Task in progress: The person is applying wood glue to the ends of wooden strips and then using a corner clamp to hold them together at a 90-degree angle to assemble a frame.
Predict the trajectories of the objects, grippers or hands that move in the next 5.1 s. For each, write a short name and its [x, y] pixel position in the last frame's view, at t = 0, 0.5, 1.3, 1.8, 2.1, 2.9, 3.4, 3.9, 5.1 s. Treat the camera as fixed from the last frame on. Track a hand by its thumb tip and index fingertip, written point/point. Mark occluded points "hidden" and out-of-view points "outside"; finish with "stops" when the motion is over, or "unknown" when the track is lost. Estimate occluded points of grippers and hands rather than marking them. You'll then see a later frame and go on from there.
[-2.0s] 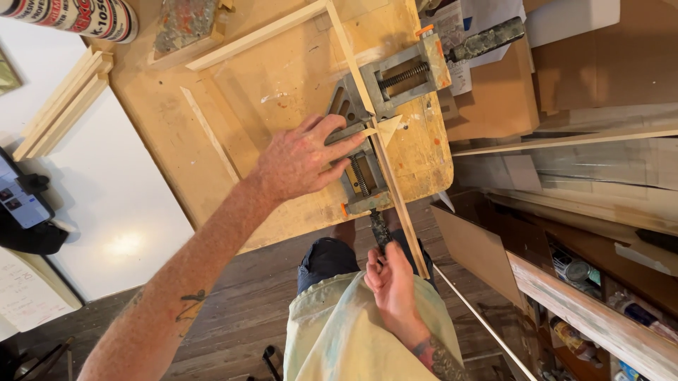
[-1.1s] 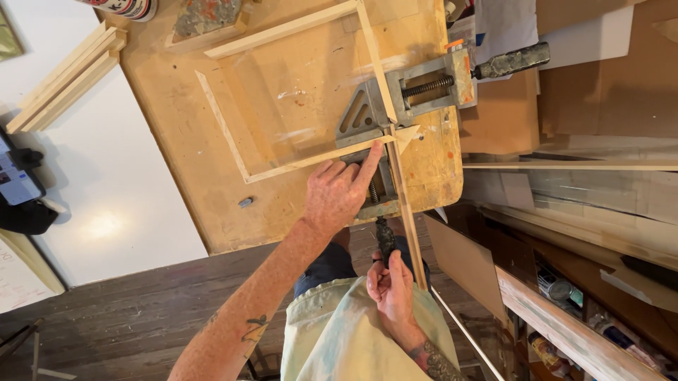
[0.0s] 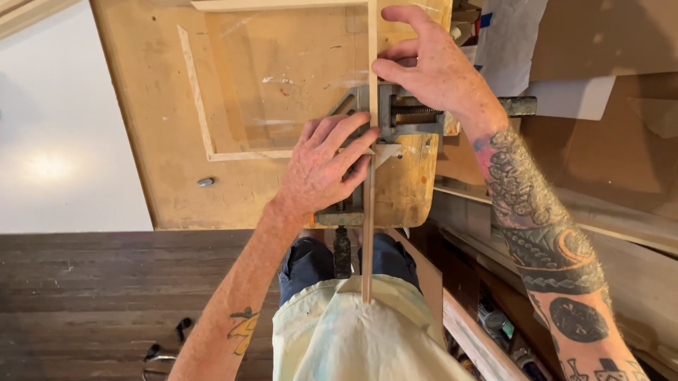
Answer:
L-shaped wooden frame half: [371, 3] [371, 7] [373, 10] [376, 8] [382, 11] [375, 10] [377, 10] [377, 9] [371, 12]
left hand: [361, 150]/[373, 132] [365, 149]/[372, 143] [369, 149]/[375, 147] [372, 150]/[377, 145] [371, 149]/[378, 146] [371, 150]/[376, 145] [372, 148]/[377, 146] [372, 149]/[377, 144] [374, 153]/[376, 124]
right hand: [375, 65]/[382, 17] [374, 77]/[388, 3] [398, 90]/[392, 32] [510, 120]/[516, 100] [519, 102]/[510, 99] [501, 134]/[517, 91] [521, 97]/[502, 106] [494, 138]/[508, 96] [425, 58]/[422, 8]

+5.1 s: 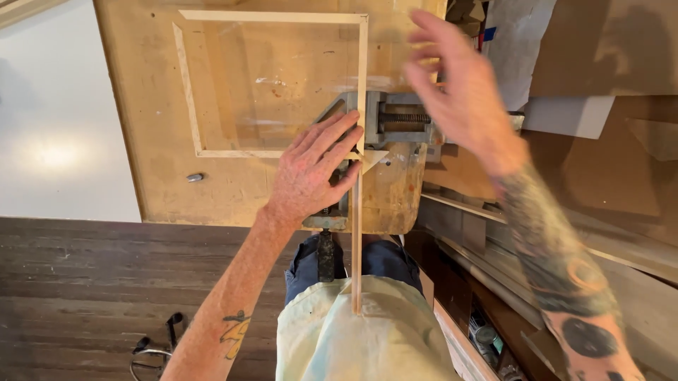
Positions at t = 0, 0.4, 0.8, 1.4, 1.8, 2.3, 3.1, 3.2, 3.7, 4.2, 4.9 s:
left hand: [360, 157]/[361, 128] [355, 151]/[363, 130] [354, 149]/[362, 129] [354, 154]/[360, 124] [273, 156]/[283, 149] [278, 155]/[286, 149] [278, 155]/[289, 149] [283, 158]/[296, 149] [313, 156]/[329, 154] [302, 152]/[324, 153] [320, 154]/[329, 155]
right hand: [411, 66]/[410, 17] [365, 47]/[362, 7] [365, 48]/[355, 17] [378, 83]/[382, 19] [367, 154]/[375, 138] [367, 148]/[376, 137] [366, 149]/[375, 133] [362, 161]/[372, 134] [329, 274]/[308, 259] [330, 264]/[313, 258] [342, 202]/[343, 183]

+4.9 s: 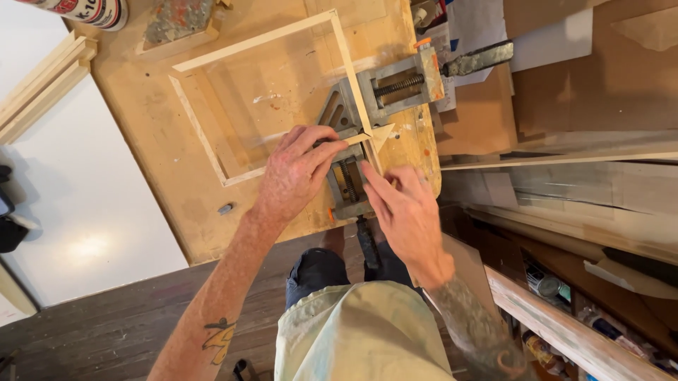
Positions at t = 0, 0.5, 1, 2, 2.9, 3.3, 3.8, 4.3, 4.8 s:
L-shaped wooden frame half: [229, 182] [230, 182] [229, 183] [237, 174] [238, 175] [235, 175] [237, 173] [237, 171] [241, 168]
left hand: [333, 148]/[342, 146] [316, 162]/[321, 150] [301, 162]/[313, 149] [357, 148]/[363, 137] [362, 153]/[374, 143] [361, 154]/[371, 143] [364, 156]/[373, 142] [349, 142]/[364, 133] [356, 138]/[370, 133]
right hand: [368, 184]/[363, 167] [359, 158]/[383, 126] [357, 157]/[374, 130] [373, 176]/[384, 158] [370, 162]/[380, 151] [369, 160]/[379, 149] [376, 159]/[386, 148] [372, 136]/[374, 127] [376, 137]/[377, 127]

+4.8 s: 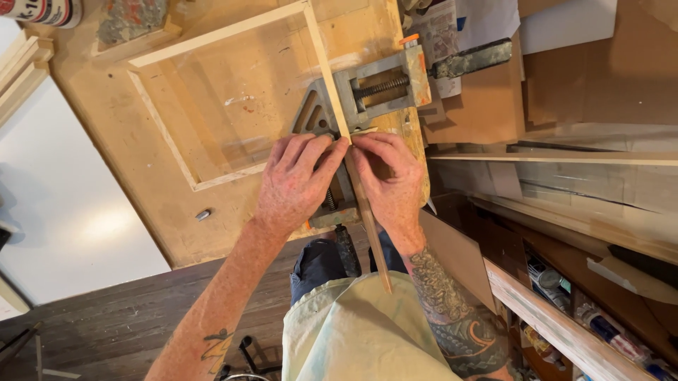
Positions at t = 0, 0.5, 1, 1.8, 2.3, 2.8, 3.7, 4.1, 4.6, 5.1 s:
L-shaped wooden frame half: [199, 187] [201, 186] [200, 187] [198, 186] [206, 186] [201, 192] [203, 193] [199, 186] [196, 178] [197, 170]
left hand: [326, 150]/[343, 144] [329, 148]/[341, 143] [326, 149]/[340, 143] [324, 148]/[341, 141] [324, 149]/[341, 143] [302, 162]/[336, 138] [302, 157]/[336, 138] [321, 179]/[335, 140] [343, 174]/[339, 144] [343, 168]/[343, 138]
right hand: [350, 147]/[350, 137] [362, 146]/[355, 134] [356, 148]/[353, 134] [366, 156]/[361, 142] [369, 199]/[371, 188] [332, 277]/[331, 272] [346, 257]/[326, 257] [342, 258]/[330, 272] [320, 334]/[311, 349] [468, 151]/[465, 147]

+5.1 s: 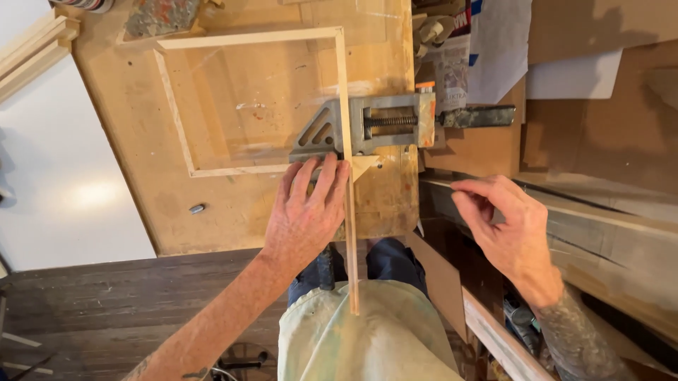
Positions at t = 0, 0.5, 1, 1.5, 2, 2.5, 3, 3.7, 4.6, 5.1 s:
L-shaped wooden frame half: [197, 174] [199, 176] [202, 176] [194, 179] [194, 182] [196, 184] [199, 192] [209, 191] [219, 198] [226, 200]
left hand: [338, 190]/[342, 163] [335, 193]/[339, 166] [330, 195]/[340, 167] [326, 200]/[338, 170] [326, 201]/[339, 172] [327, 199]/[340, 172] [337, 193]/[338, 163] [349, 187]/[346, 160] [333, 168]/[349, 167] [330, 168]/[348, 163]
right hand: [457, 194]/[455, 190] [483, 136]/[488, 104] [480, 136]/[480, 103] [461, 133]/[467, 111] [460, 130]/[476, 132] [458, 126]/[481, 136] [452, 111]/[473, 116] [458, 109]/[459, 85] [355, 201]/[364, 184] [357, 201]/[362, 183]

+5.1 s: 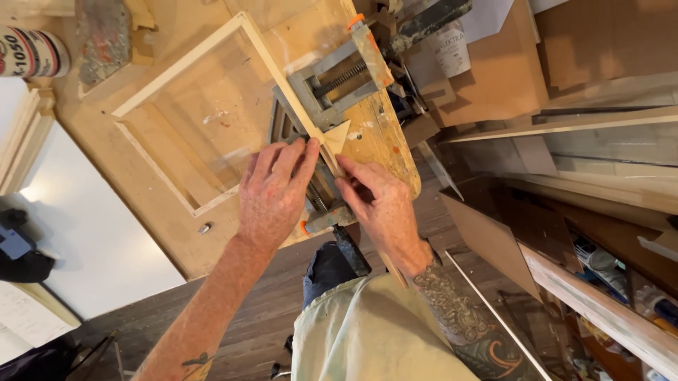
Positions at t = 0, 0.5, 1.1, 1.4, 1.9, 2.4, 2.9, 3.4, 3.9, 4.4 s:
L-shaped wooden frame half: [199, 213] [196, 214] [195, 215] [190, 218] [189, 215] [189, 218] [191, 220] [193, 215] [187, 213] [173, 192]
left hand: [298, 154]/[314, 144] [295, 157]/[311, 144] [298, 163]/[310, 148] [293, 158]/[302, 149] [284, 161]/[294, 158] [292, 175]/[298, 163] [306, 175]/[309, 142] [308, 173]/[310, 143] [275, 169]/[309, 141] [291, 167]/[313, 151]
right hand: [338, 180]/[338, 160] [339, 179]/[336, 156] [336, 181]/[336, 159] [313, 162]/[321, 144] [299, 152]/[314, 136] [301, 150]/[322, 134] [342, 279]/[338, 271] [349, 260]/[339, 250] [343, 261]/[335, 250] [299, 237]/[313, 259]

